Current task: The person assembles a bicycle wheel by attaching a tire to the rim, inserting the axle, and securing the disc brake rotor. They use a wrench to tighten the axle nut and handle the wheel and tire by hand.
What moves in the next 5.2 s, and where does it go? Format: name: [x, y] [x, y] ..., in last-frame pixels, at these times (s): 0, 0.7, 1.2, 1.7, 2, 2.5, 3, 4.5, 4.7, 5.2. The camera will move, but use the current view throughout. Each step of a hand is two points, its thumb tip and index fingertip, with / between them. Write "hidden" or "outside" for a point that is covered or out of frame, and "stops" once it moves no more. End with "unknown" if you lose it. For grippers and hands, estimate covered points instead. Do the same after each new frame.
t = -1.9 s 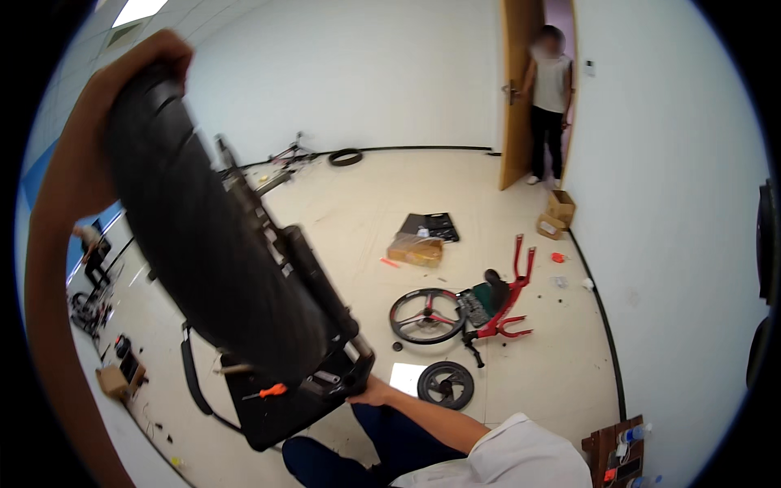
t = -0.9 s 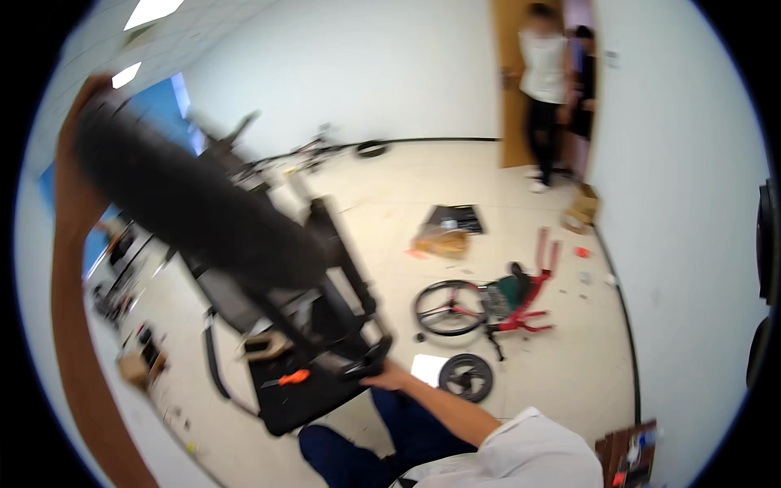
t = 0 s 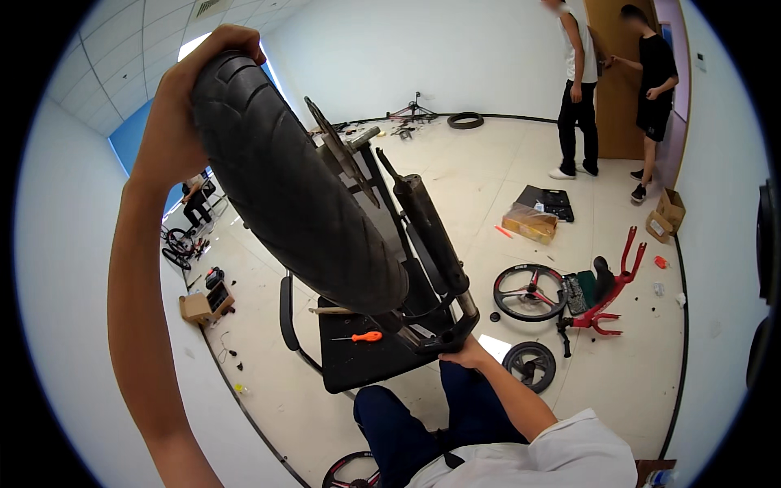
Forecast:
small wheel with thick black tire: [297, 185] [317, 155] [131, 178] [261, 411] [310, 433] [343, 449] [329, 448] hidden hidden [342, 465]
black suspension fork: [437, 268] [430, 263] [393, 276] [504, 219] [564, 247] [589, 249] [532, 276] [404, 409] [403, 404] [392, 415]
left hand: [255, 120]/[265, 52] [244, 89]/[248, 13] [67, 169]/[60, 155] [231, 408]/[221, 394] [302, 437]/[287, 428] [342, 453]/[333, 440] [325, 454]/[309, 450] [315, 432]/[288, 413] [360, 437]/[331, 414] [407, 436]/[397, 427]
right hand: [438, 356]/[441, 335] [444, 357]/[445, 333] [432, 355]/[432, 329] [491, 314]/[498, 308] [545, 331]/[551, 332] [585, 328]/[586, 334] [546, 354]/[552, 331] [463, 403]/[466, 397] [465, 393]/[466, 387] [457, 388]/[457, 387]

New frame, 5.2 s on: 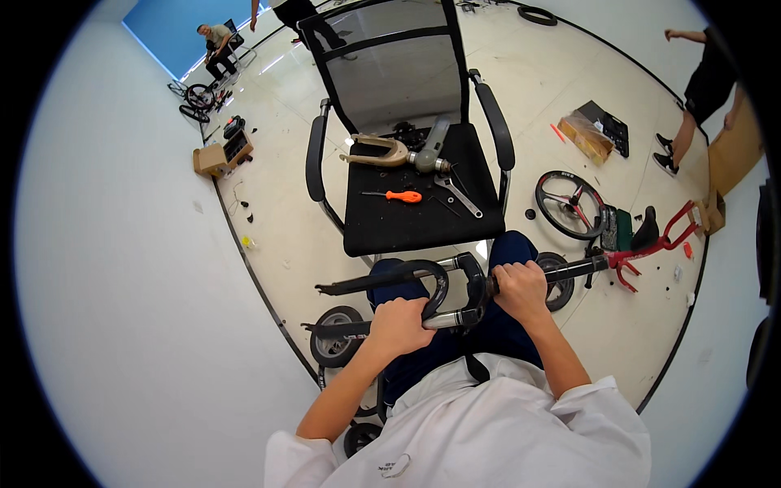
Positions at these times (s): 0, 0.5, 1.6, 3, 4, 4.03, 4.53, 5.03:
black suspension fork: [421, 296] [338, 289] [336, 354] hidden hidden hidden hidden hidden
left hand: [433, 326]/[424, 312] [340, 329]/[332, 333] [357, 367]/[354, 373] [309, 342]/[300, 344] [308, 375]/[302, 380] [309, 376]/[303, 381] [308, 392]/[302, 397] [331, 365]/[323, 370]
right hand: [499, 282]/[501, 281] [468, 274]/[464, 254] [575, 317]/[583, 306] [534, 305]/[545, 307] [540, 292]/[548, 292] [539, 293]/[548, 294] [565, 234]/[561, 241] [622, 249]/[639, 255]

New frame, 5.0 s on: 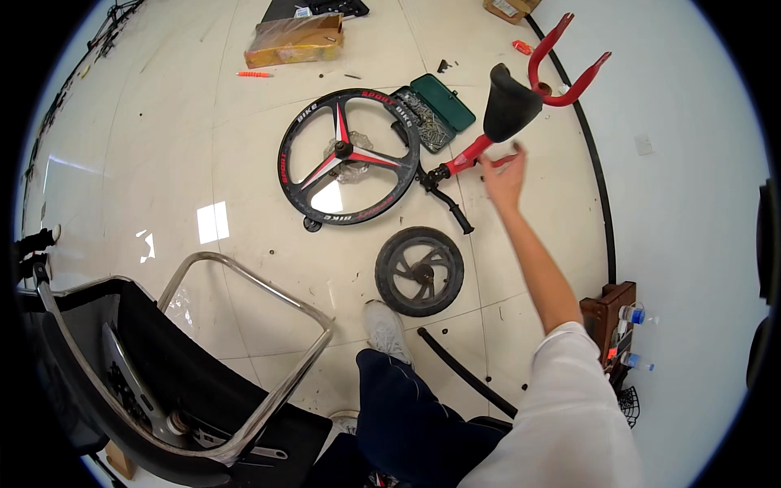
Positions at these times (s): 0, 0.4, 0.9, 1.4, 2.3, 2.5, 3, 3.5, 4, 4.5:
three-spoke rim with brake rotor: [348, 156] [348, 156] [354, 154] [338, 142] [531, 448] hidden outside outside outside outside
right hand: [483, 156]/[516, 141] [391, 180]/[387, 144] [372, 230]/[373, 216] [356, 182]/[362, 175] unknown

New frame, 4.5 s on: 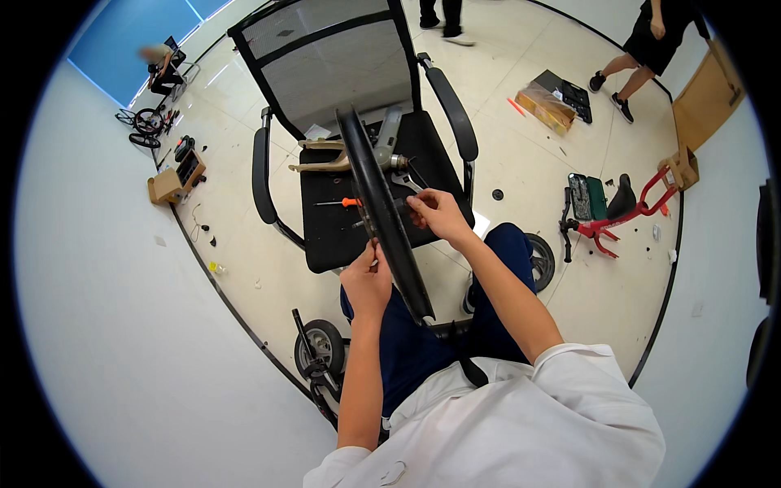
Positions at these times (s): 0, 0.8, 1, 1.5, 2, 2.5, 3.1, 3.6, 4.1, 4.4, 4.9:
three-spoke rim with brake rotor: [384, 217] [387, 207] [392, 202] [394, 202] [361, 216] [373, 217] [419, 215] [424, 212] [391, 205] [416, 215] [412, 209]
left hand: [380, 248]/[377, 240] [375, 246]/[356, 227] [353, 223]/[354, 221] [356, 219]/[357, 218] [325, 222]/[334, 219] [349, 224]/[360, 223] [386, 236]/[387, 238] [382, 233]/[384, 244] [363, 219]/[368, 230] [376, 221]/[373, 220] [385, 225]/[380, 225]
right hand: [409, 200]/[410, 206] [414, 198]/[414, 202] [415, 194]/[415, 197] [418, 200]/[416, 196] [390, 206]/[391, 212] [396, 194]/[398, 210] [431, 204]/[428, 215] [426, 206]/[424, 211] [415, 186]/[417, 195] [486, 225]/[449, 220] [455, 244]/[449, 243]

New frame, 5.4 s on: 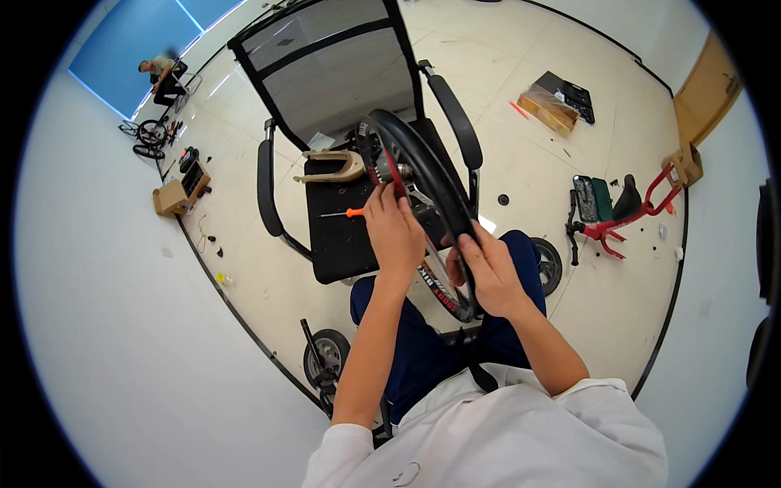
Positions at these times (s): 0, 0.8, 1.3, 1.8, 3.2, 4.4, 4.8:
three-spoke rim with brake rotor: [421, 213] [411, 209] [402, 222] [431, 278] [381, 219] [367, 215] [372, 216]
left hand: [405, 200]/[392, 183] [388, 198]/[383, 184] [385, 207]/[378, 192] [389, 259]/[380, 247] [347, 215]/[344, 220] [330, 204]/[335, 206] [338, 213]/[344, 216]
right hand: [463, 236]/[446, 243] [443, 295]/[443, 233] [462, 300]/[465, 264] [470, 318]/[456, 319] [457, 184]/[450, 194] [452, 190]/[455, 188] [411, 216]/[413, 210]

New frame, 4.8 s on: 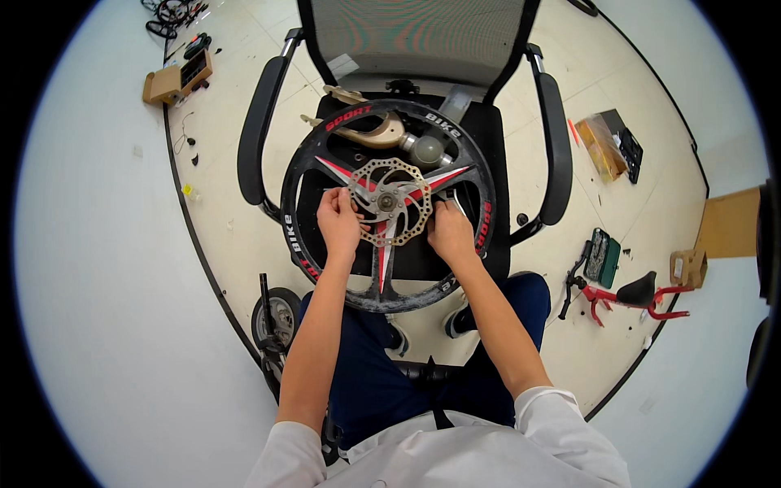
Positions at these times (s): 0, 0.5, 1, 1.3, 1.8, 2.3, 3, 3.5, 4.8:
three-spoke rim with brake rotor: [387, 205] [389, 206] [377, 207] [366, 205] [365, 206] [368, 207] [375, 203] stops
left hand: [346, 188]/[351, 191] [361, 190]/[360, 189] [364, 194]/[365, 193] [362, 192]/[364, 191] [360, 191]/[362, 190] [360, 186]/[362, 187] [372, 174]/[375, 180] [372, 183]/[373, 185] [371, 183]/[361, 182]
right hand: [433, 219]/[438, 213] [431, 188]/[432, 186] [426, 199]/[417, 191] [431, 193]/[420, 186] [434, 188]/[420, 185] [435, 194]/[422, 186] [428, 195]/[423, 189] [429, 191]/[418, 187] [451, 169]/[444, 173]

